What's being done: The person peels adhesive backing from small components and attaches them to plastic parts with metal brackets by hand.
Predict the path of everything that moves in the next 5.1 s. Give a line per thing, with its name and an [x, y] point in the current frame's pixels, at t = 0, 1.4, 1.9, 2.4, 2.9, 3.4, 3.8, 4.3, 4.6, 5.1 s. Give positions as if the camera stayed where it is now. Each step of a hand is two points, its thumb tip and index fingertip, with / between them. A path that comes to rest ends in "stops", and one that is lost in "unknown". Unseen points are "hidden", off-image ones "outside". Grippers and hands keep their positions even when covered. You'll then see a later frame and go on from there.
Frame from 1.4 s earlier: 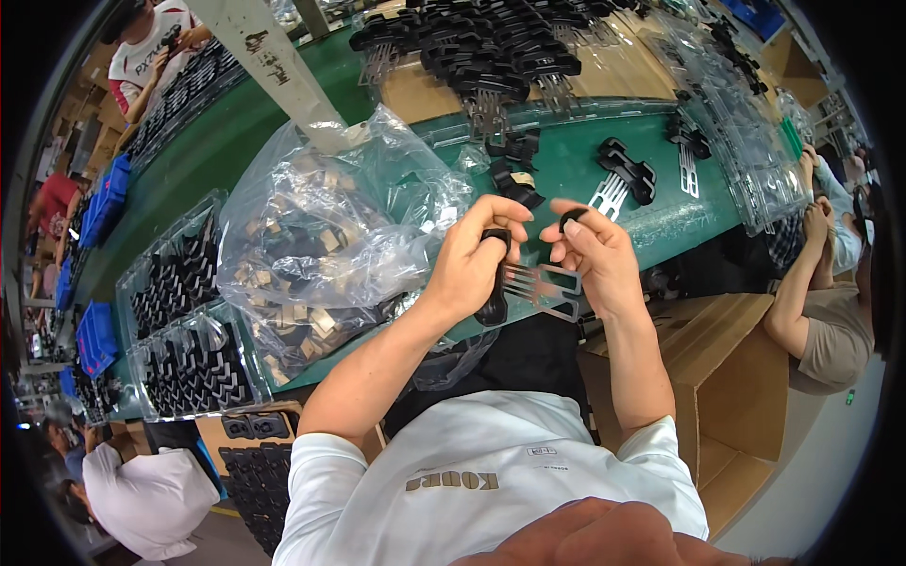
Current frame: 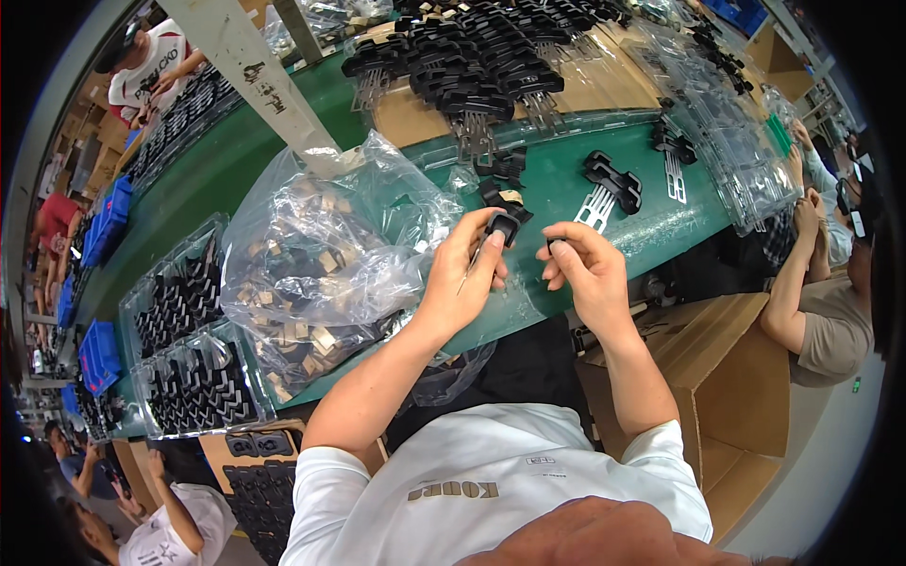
small black adhesive strip: [552, 246] [511, 223] stops
right hand: [553, 252]/[544, 238] [528, 228]/[528, 222] [526, 232]/[524, 225] [525, 229]/[521, 225] [527, 237]/[519, 226] [527, 244]/[515, 222] [530, 249]/[516, 217] [519, 226]/[515, 201] [520, 227]/[519, 211] [531, 241]/[525, 219]

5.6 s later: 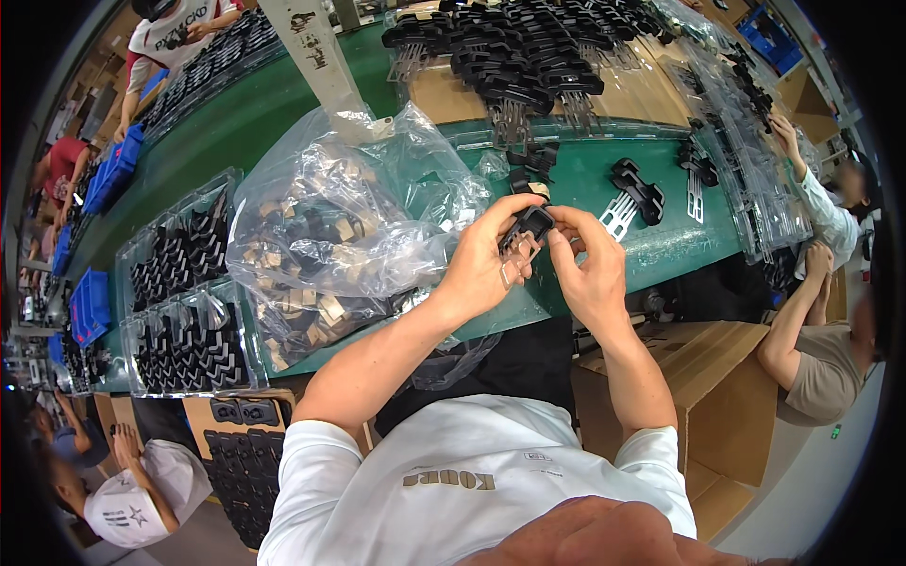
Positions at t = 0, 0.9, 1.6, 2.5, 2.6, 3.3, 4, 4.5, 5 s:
black plastic part with metal bracket: [522, 232] [533, 230] [619, 212] [626, 208] stops
black plastic part with metal bracket: [698, 173] [698, 173] [698, 173] [690, 174] [687, 176] [613, 203] [545, 283] [527, 267] [522, 279]
small black adhesive strip: hidden hidden hidden hidden hidden hidden [551, 180] [564, 169] [542, 202]
tan adhesive backing paper: hidden hidden hidden hidden hidden hidden hidden [564, 167] [544, 202]
left hand: [529, 242]/[537, 205] [535, 249]/[533, 196] [535, 253]/[548, 230] [527, 250]/[540, 237] [527, 249]/[540, 237] [535, 240]/[544, 219] [546, 253]/[559, 243] [535, 232]/[547, 227] [539, 236]/[539, 231]
right hand: [553, 238]/[551, 216] [545, 223]/[543, 214] [617, 189]/[622, 176] [705, 182]/[709, 173] [705, 187]/[709, 179] [649, 194]/[647, 187] [565, 181]/[568, 178] [575, 178]/[569, 178] [558, 220]/[552, 215]

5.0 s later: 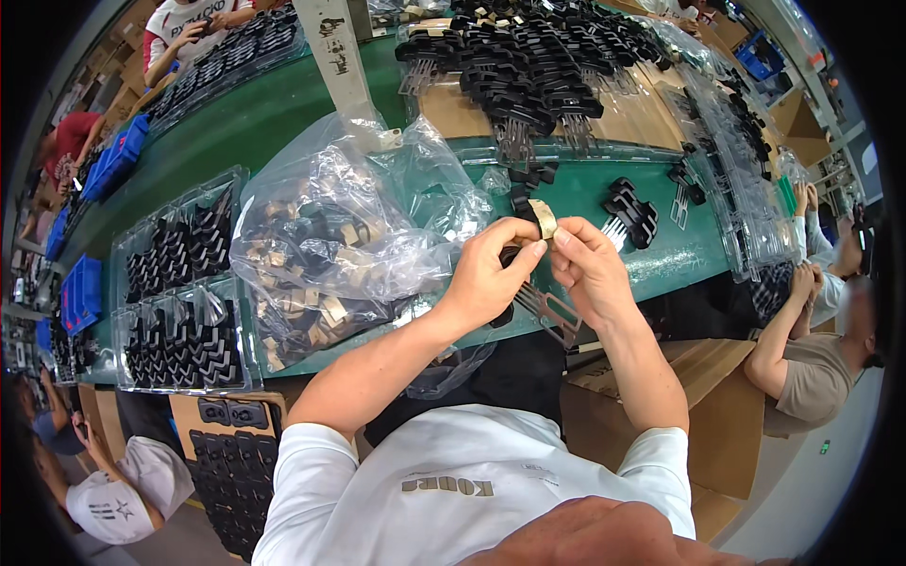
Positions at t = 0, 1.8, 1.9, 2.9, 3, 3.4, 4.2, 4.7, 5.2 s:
small black adhesive strip: [542, 218] [542, 251] [543, 251] [542, 225] [541, 229] [546, 233] [548, 260] [560, 244] [559, 238]
tan adhesive backing paper: [544, 218] hidden hidden [469, 364] [460, 353] hidden hidden hidden hidden
left hand: [538, 250]/[538, 246] [535, 265]/[539, 263] [535, 264]/[538, 262] [535, 237]/[535, 242] [536, 240]/[536, 246] [538, 246]/[538, 247] [532, 270]/[537, 265] [521, 254]/[535, 238] [529, 250]/[542, 241]
right hand: [556, 236]/[551, 231] [555, 260]/[556, 253] [555, 259]/[555, 252] [491, 371]/[486, 365] [479, 365]/[474, 359] [512, 370]/[506, 365] [557, 265]/[557, 246] [563, 248]/[559, 239] [560, 245]/[558, 236]

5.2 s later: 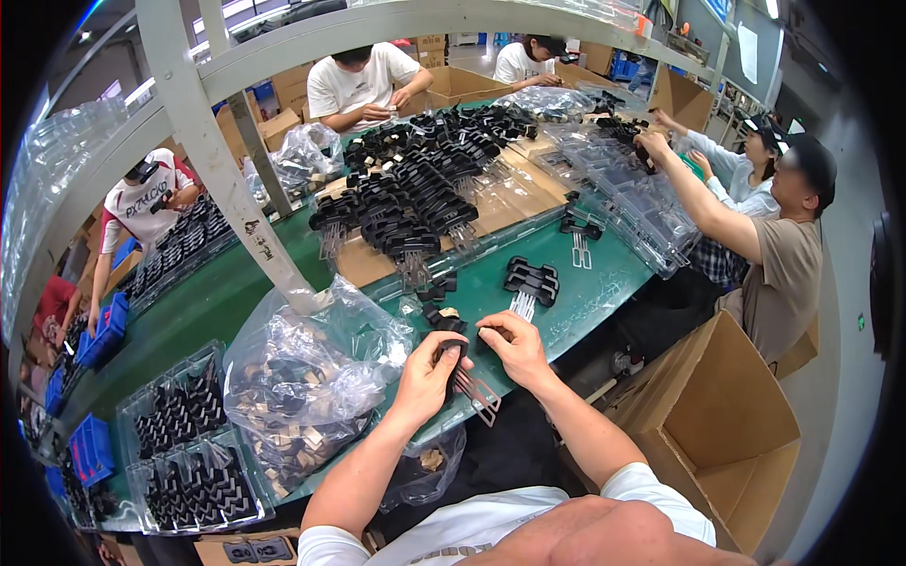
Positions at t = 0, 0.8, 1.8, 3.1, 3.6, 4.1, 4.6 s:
black plastic part with metal bracket: [459, 374] [444, 372] [453, 383] [461, 377] [453, 361] [454, 353] [467, 346]
small black adhesive strip: [481, 330] [471, 351] [538, 297] hidden [514, 313] [500, 308] [469, 325]
left hand: [454, 349]/[463, 338] [447, 357]/[453, 347] [452, 360]/[458, 351] [456, 359]/[463, 347] [453, 351]/[456, 338] [454, 348]/[458, 336] [453, 347]/[453, 322]
right hand: [484, 334]/[480, 328] [477, 345]/[472, 341] [542, 288]/[535, 282] [643, 439]/[652, 432] [513, 314]/[513, 301] [505, 306]/[505, 296] [481, 325]/[479, 317]

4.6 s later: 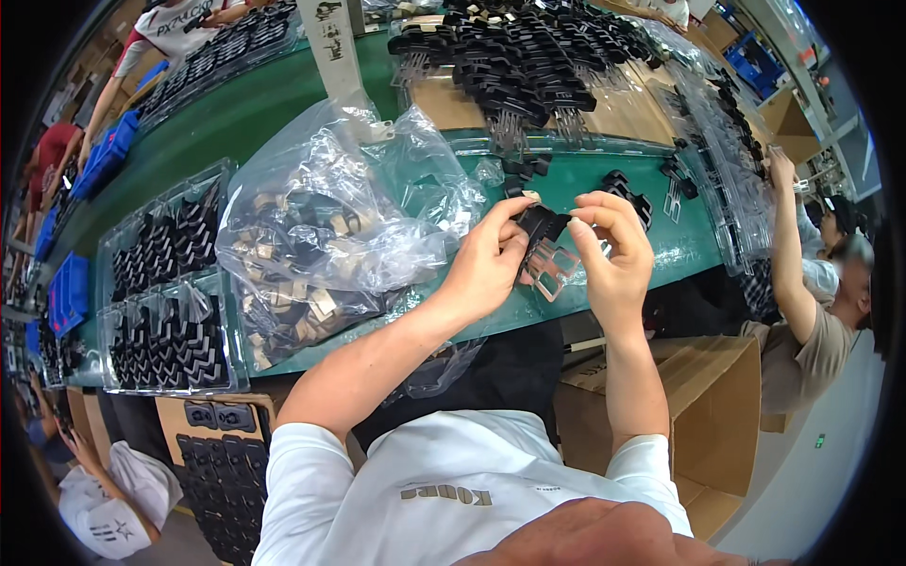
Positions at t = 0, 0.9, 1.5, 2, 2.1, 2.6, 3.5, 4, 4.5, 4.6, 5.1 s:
black plastic part with metal bracket: [539, 243] [541, 247] [542, 247] [541, 247] [540, 247] [536, 250] [527, 257] [518, 260] [530, 258] [531, 257] [539, 251]
small black adhesive strip: [559, 222] [538, 219] [542, 219] [538, 220] [537, 220] [533, 219] [530, 222] [521, 226] [531, 226] [532, 225] [533, 217]
left hand: [523, 239]/[532, 209] [524, 241]/[537, 212] [524, 241]/[537, 209] [525, 244]/[538, 214] [524, 244]/[537, 215] [522, 240]/[533, 215] [518, 234]/[521, 227] [524, 240]/[535, 226] [531, 252]/[543, 224] [531, 250]/[542, 219] [517, 259]/[535, 210]
right hand: [573, 228]/[574, 219] [548, 228]/[553, 219] [551, 228]/[556, 219] [548, 230]/[553, 220] [547, 231]/[552, 220] [542, 239]/[546, 221] [553, 252]/[549, 218] [544, 239]/[542, 224] [551, 238]/[546, 226] [552, 240]/[548, 226] [553, 254]/[543, 222]

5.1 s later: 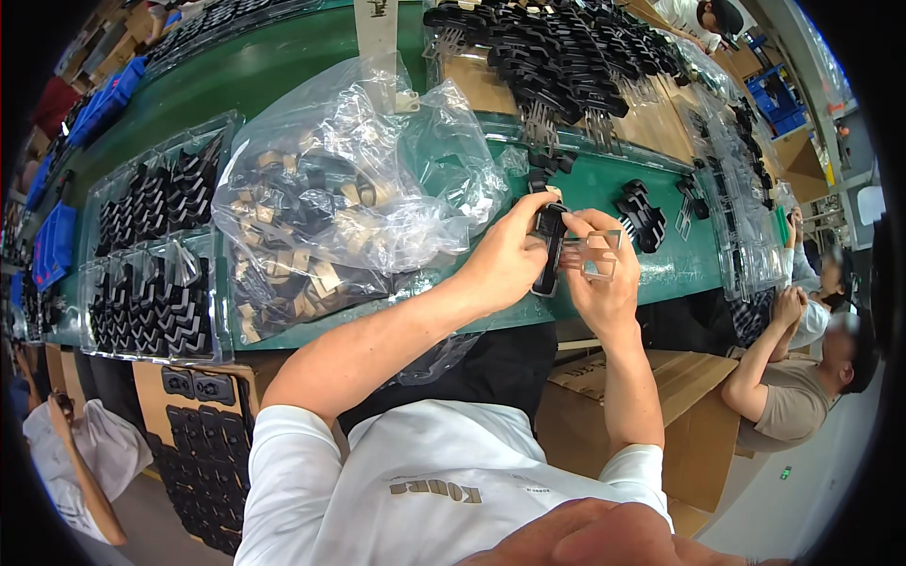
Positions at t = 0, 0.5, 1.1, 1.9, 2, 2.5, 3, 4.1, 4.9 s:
black plastic part with metal bracket: [555, 249] [553, 248] [550, 247] [546, 233] [546, 233] [545, 219] [546, 227] [537, 242] [549, 248]
small black adhesive strip: [553, 214] [549, 215] [551, 213] [544, 204] [543, 204] [547, 207] [550, 212] [598, 231] [582, 230]
left hand: [530, 254]/[555, 207] [531, 253]/[551, 208] [526, 241]/[550, 195] [521, 231]/[541, 185] [520, 232]/[537, 183] [532, 239]/[541, 183] [529, 238]/[548, 193] [531, 232]/[545, 207] [541, 239]/[558, 211]
right hand: [569, 254]/[566, 221] [565, 263]/[561, 219] [589, 270]/[566, 215] [578, 274]/[558, 209] [563, 278]/[555, 207] [549, 215]/[556, 205] [555, 236]/[561, 237] [605, 249]/[616, 248] [589, 234]/[590, 225]

